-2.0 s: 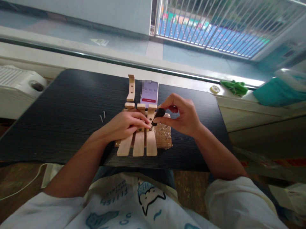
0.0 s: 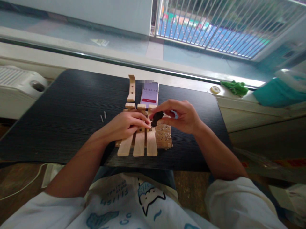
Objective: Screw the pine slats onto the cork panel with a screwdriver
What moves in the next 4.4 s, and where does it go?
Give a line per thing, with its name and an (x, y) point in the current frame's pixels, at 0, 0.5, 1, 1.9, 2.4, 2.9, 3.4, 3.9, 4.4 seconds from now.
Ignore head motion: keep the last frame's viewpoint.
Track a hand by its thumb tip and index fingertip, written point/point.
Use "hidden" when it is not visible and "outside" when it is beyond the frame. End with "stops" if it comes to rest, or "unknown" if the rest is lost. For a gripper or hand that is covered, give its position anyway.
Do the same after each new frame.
right hand: (155, 122)/(151, 113) (153, 122)/(152, 113) (150, 124)/(155, 113) (151, 125)/(155, 115) (158, 121)/(152, 112) (156, 123)/(150, 116) (154, 124)/(152, 114) (152, 122)/(157, 112) (150, 121)/(158, 113)

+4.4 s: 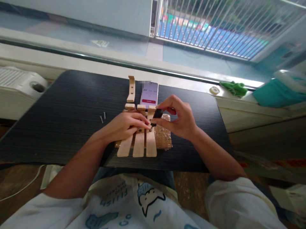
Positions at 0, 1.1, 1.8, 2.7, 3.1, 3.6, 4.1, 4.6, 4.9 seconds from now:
right hand: (150, 121)/(158, 114) (157, 123)/(150, 115) (156, 121)/(151, 116) (154, 125)/(153, 117) (153, 123)/(155, 116) (153, 122)/(158, 116) (153, 122)/(159, 116) (150, 123)/(161, 117) (150, 123)/(157, 116)

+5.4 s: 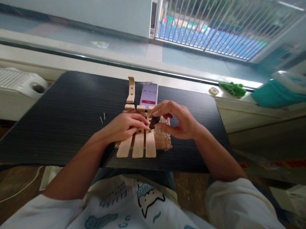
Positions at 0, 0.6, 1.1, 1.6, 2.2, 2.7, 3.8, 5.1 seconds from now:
black-handled screwdriver: (154, 122) (154, 122) (156, 121) (156, 121) (154, 119) (160, 121) (173, 114) (171, 114)
left hand: (140, 126)/(150, 130) (140, 125)/(150, 130) (140, 126)/(150, 131) (139, 125)/(150, 130) (138, 125)/(150, 130) (139, 125)/(150, 131) (130, 122)/(137, 132) (113, 112)/(121, 115)
right hand: (156, 124)/(154, 118) (153, 125)/(150, 118) (151, 126)/(154, 118) (149, 125)/(157, 117) (149, 121)/(155, 112) (158, 122)/(157, 114) (177, 108)/(178, 105) (175, 109)/(176, 106)

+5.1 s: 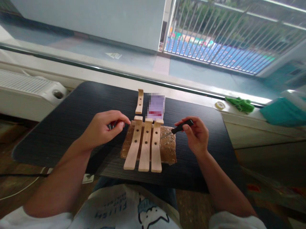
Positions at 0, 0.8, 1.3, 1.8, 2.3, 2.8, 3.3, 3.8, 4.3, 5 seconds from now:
black-handled screwdriver: (177, 129) (177, 130) (179, 129) (180, 129) (187, 130) (194, 152) (189, 169) (185, 176) (181, 175) (184, 174)
curved pine slat: (140, 102) (140, 102) (140, 102) (139, 102) (151, 105) (166, 126) (169, 139) (166, 146) stops
left hand: (123, 124)/(129, 127) (129, 99)/(129, 98) (139, 93)/(138, 89) (138, 88)/(137, 87) (145, 86)/(142, 85) (163, 98)/(160, 98) (166, 110)/(167, 109) (168, 119)/(166, 119) (168, 123)/(164, 123) (171, 123)/(165, 125)
right hand: (181, 125)/(182, 121) (182, 126)/(182, 123) (184, 125)/(183, 121) (185, 124)/(185, 121) (192, 122)/(189, 122) (176, 159)/(181, 146) (178, 163)/(174, 153) (175, 170)/(171, 161) (173, 169)/(169, 162) (173, 168)/(171, 161)

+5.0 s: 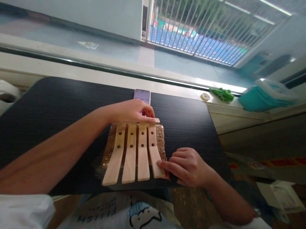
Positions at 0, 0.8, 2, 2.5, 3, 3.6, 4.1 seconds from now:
right hand: (163, 172)/(160, 163) (164, 172)/(160, 164) (162, 172)/(160, 165) (163, 173)/(160, 164) (160, 178)/(159, 162) (163, 170)/(161, 155) (161, 172)/(161, 157)

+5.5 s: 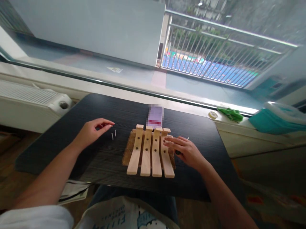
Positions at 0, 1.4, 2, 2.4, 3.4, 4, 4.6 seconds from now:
silver screw: (112, 136) (112, 136) (111, 137) (110, 136) (144, 143) (151, 143) (152, 144)
left hand: (112, 127)/(113, 126) (114, 131)/(113, 131) (114, 134)/(107, 137) (112, 133)/(106, 137) (144, 144)/(141, 142) (156, 143)/(151, 145) (153, 145)/(153, 147)

